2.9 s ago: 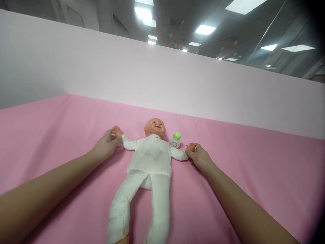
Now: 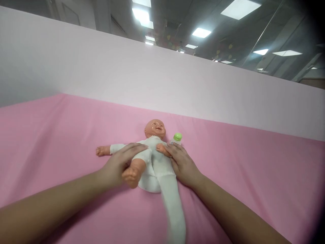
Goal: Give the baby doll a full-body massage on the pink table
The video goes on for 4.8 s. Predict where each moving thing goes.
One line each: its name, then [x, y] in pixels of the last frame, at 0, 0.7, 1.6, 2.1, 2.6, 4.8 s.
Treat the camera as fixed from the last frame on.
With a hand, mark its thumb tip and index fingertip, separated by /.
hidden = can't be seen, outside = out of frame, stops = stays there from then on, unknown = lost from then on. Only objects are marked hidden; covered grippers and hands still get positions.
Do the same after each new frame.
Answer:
left hand: [143, 168]/[149, 149] [141, 221]/[164, 205] [138, 159]/[146, 152] [143, 191]/[159, 181] [141, 193]/[160, 184] unknown
right hand: [173, 157]/[166, 145] [191, 144]/[193, 140] [172, 156]/[167, 147] [188, 144]/[191, 138] unknown

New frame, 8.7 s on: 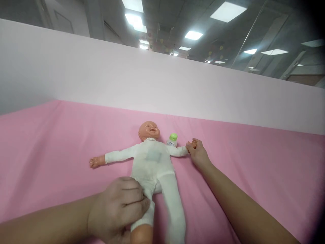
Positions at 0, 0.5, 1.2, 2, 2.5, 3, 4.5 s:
baby doll in white clothes: [152, 164] [153, 163] [153, 163] [151, 163] [145, 159] [147, 162] [144, 162]
left hand: [146, 236]/[159, 209] [140, 177]/[146, 161] [147, 214]/[158, 188] [142, 175]/[137, 175] [136, 158]/[132, 155] [127, 148]/[125, 141] [116, 132]/[115, 134]
right hand: [187, 143]/[193, 139] [186, 143]/[192, 135] [177, 146]/[178, 136] [168, 164]/[163, 162] [162, 193]/[146, 176] [162, 211]/[153, 212] outside

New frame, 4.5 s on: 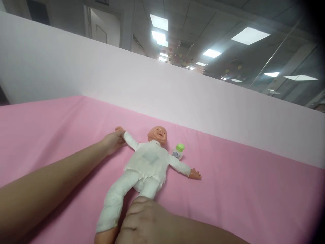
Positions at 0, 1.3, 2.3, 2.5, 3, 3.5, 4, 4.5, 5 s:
right hand: outside outside/[142, 221] [153, 184]/[156, 167] [152, 185]/[156, 165] outside/[146, 209] outside [154, 192]/[158, 170] [148, 203]/[156, 179] outside

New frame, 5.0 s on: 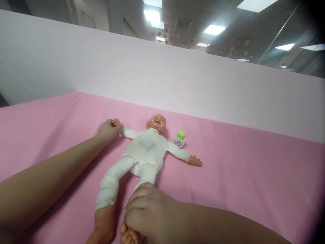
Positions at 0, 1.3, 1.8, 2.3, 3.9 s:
right hand: outside/[134, 233] [146, 186]/[150, 168] outside/[130, 229] [152, 185]/[160, 168] [147, 190]/[144, 174]

